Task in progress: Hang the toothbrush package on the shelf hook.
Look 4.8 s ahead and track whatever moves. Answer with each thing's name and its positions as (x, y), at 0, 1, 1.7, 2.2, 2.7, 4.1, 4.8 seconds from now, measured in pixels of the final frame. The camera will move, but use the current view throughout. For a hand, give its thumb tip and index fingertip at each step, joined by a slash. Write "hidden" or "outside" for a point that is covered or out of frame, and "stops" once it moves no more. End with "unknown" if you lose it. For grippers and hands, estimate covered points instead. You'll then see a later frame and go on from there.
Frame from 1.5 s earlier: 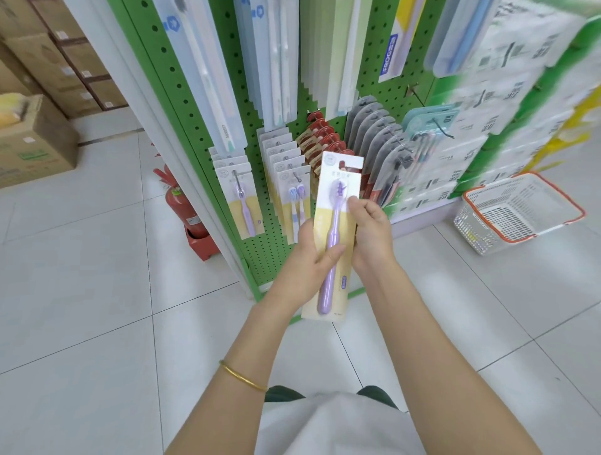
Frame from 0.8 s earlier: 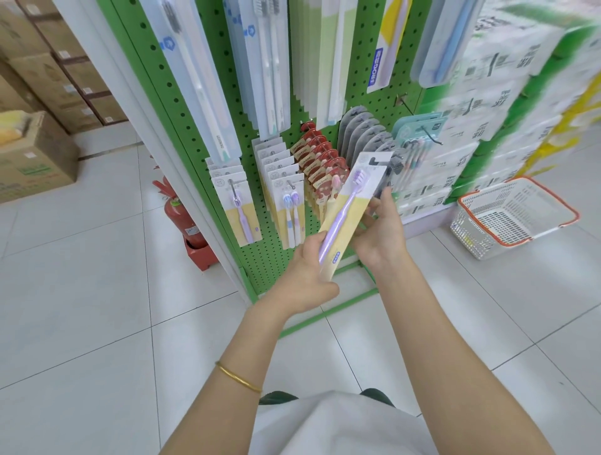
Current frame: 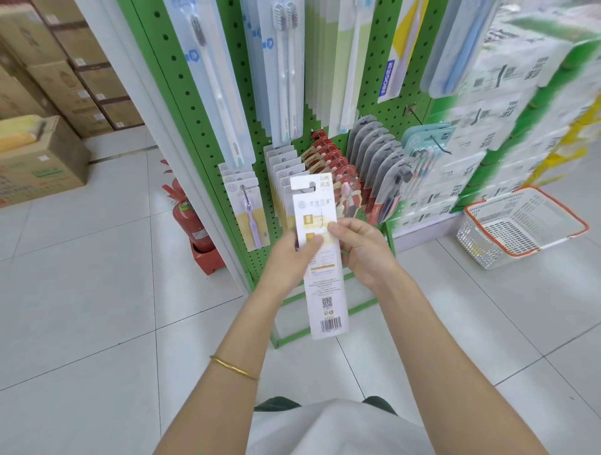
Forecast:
purple toothbrush package: (320, 255) (269, 247) (250, 226) stops
purple toothbrush package: (250, 215) (250, 215) (250, 215) (251, 198) (243, 204) (333, 275) (356, 235)
left hand: (319, 234)/(319, 228) (234, 220)/(225, 212) (212, 212)/(207, 200) (227, 189)/(229, 179) (224, 187)/(228, 188) (335, 225)/(302, 196) (352, 312)/(343, 236)
right hand: (328, 227)/(328, 230) (256, 246)/(270, 227) (238, 240)/(271, 227) (238, 235)/(268, 228) (245, 241)/(275, 222) (341, 235)/(343, 245) (378, 211)/(374, 214)

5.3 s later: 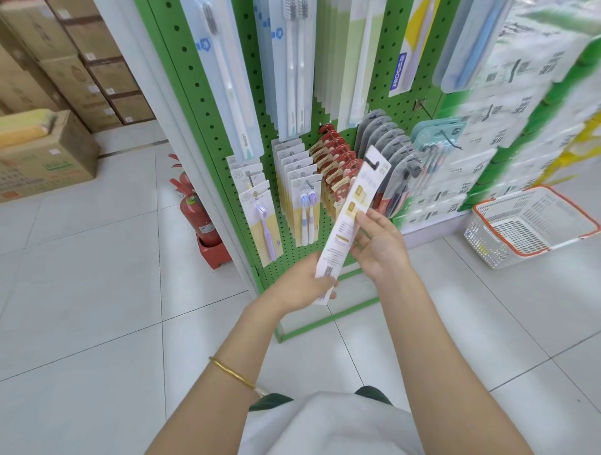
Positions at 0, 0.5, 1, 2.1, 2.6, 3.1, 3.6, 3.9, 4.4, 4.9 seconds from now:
purple toothbrush package: (348, 225) (319, 250) (313, 247) (267, 227) (261, 220) (258, 216) (256, 214) (259, 219) stops
yellow toothbrush package: hidden hidden hidden hidden hidden hidden (246, 179) (235, 205) (250, 268) (334, 254)
left hand: (335, 278)/(339, 256) (302, 187)/(304, 182) (291, 191)/(296, 192) (229, 215)/(231, 202) (217, 208)/(219, 196) (232, 169)/(236, 165) (229, 168)/(235, 168) (214, 188)/(219, 187) (220, 242)/(225, 240) (307, 189)/(291, 173)
right hand: (352, 217)/(357, 213) (325, 230)/(322, 225) (313, 228)/(286, 235) (251, 235)/(281, 221) (244, 230)/(272, 220) (253, 236)/(284, 216) (258, 232)/(287, 216) (258, 235)/(287, 217) (275, 255)/(285, 245) (336, 229)/(336, 247)

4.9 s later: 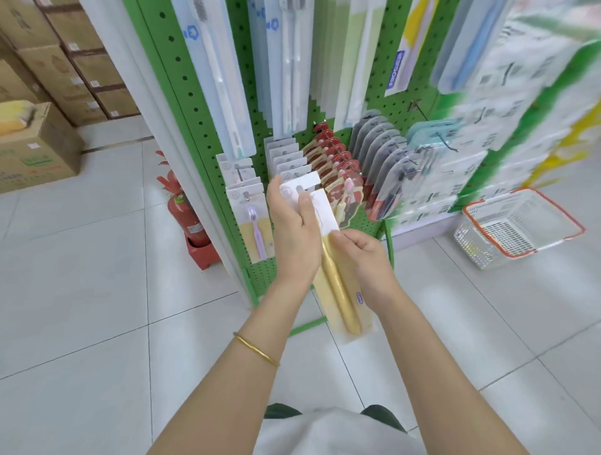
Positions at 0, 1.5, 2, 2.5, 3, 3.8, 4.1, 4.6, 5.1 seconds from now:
yellow toothbrush package: (329, 260) (331, 234) (304, 246) (296, 251) (257, 242) (248, 218) (244, 220) (249, 223) (249, 223)
pink toothbrush package: (238, 178) (238, 178) (238, 178) (238, 178) (238, 178) (238, 178) (241, 177) (221, 204) (237, 275)
left hand: (301, 192)/(284, 175) (328, 210)/(333, 214) (290, 191)/(296, 190) (236, 207)/(237, 195) (208, 223)/(210, 204) (212, 166)/(216, 154) (220, 166)/(227, 167) (196, 183)/(202, 183) (192, 236)/(196, 232)
right hand: (331, 234)/(331, 252) (338, 224)/(336, 213) (308, 228)/(291, 237) (283, 237)/(290, 227) (243, 246)/(276, 231) (242, 231)/(271, 224) (245, 233)/(278, 216) (246, 241)/(279, 222) (267, 261)/(271, 254)

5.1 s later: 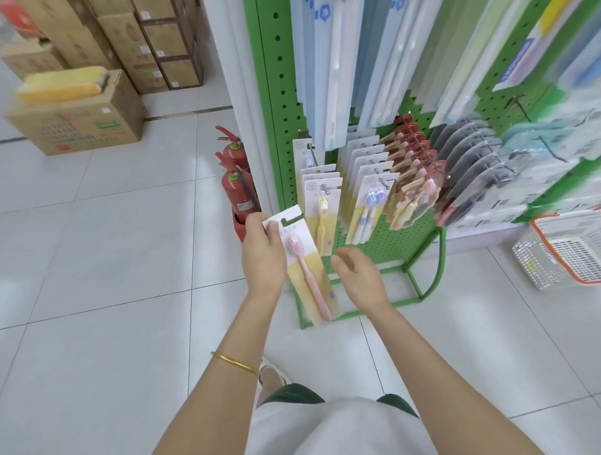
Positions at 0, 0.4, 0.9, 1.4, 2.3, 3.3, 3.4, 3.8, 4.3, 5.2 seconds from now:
pink toothbrush package: (305, 266) (388, 264) (456, 229) (458, 205) (398, 251) (333, 244) (331, 239) (325, 219) stops
blue toothbrush package: (307, 158) (307, 158) (307, 158) (307, 158) (307, 158) (307, 158) (307, 158) (307, 158) (307, 158) (284, 189)
left hand: (268, 222)/(271, 218) (369, 190)/(339, 166) (457, 281)/(442, 224) (416, 273)/(423, 234) (382, 186)/(392, 180) (286, 207)/(293, 189) (283, 207)/(290, 188) (272, 194)/(280, 177) (280, 148)/(283, 137) (259, 167)/(263, 169)
right hand: (334, 255)/(335, 248) (392, 240)/(395, 267) (475, 211)/(464, 213) (471, 200)/(451, 201) (413, 231)/(369, 224) (309, 239)/(344, 223) (308, 235)/(342, 221) (303, 222)/(331, 216) (301, 224)/(332, 219) (313, 235)/(344, 214)

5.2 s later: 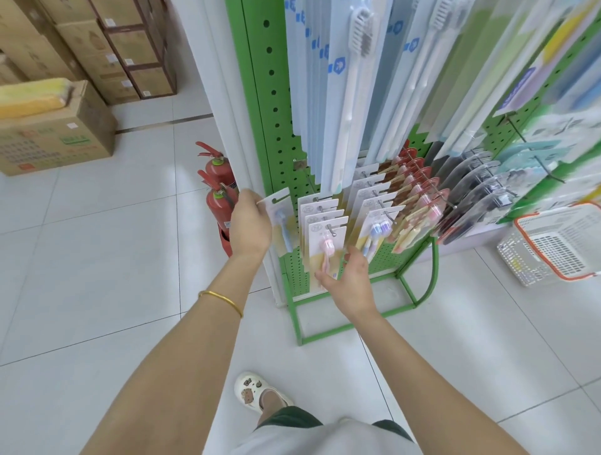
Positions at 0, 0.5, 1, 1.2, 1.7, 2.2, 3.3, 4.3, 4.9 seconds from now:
blue toothbrush package: (283, 223) (332, 336) (430, 324) (446, 307) (475, 268) (455, 262) (358, 292) (323, 246) (323, 246)
left hand: (255, 202)/(259, 204) (282, 301)/(286, 297) (425, 265)/(382, 232) (469, 296)/(436, 248) (485, 354)/(462, 276) (451, 299)/(443, 289) (312, 254)/(320, 250) (306, 248)/(299, 230) (308, 256)/(303, 234)
right hand: (317, 270)/(347, 244) (353, 309)/(354, 298) (436, 282)/(433, 305) (459, 262)/(458, 275) (506, 242)/(487, 244) (472, 253)/(474, 248) (337, 297)/(359, 264) (305, 254)/(328, 248) (309, 258)/(329, 249)

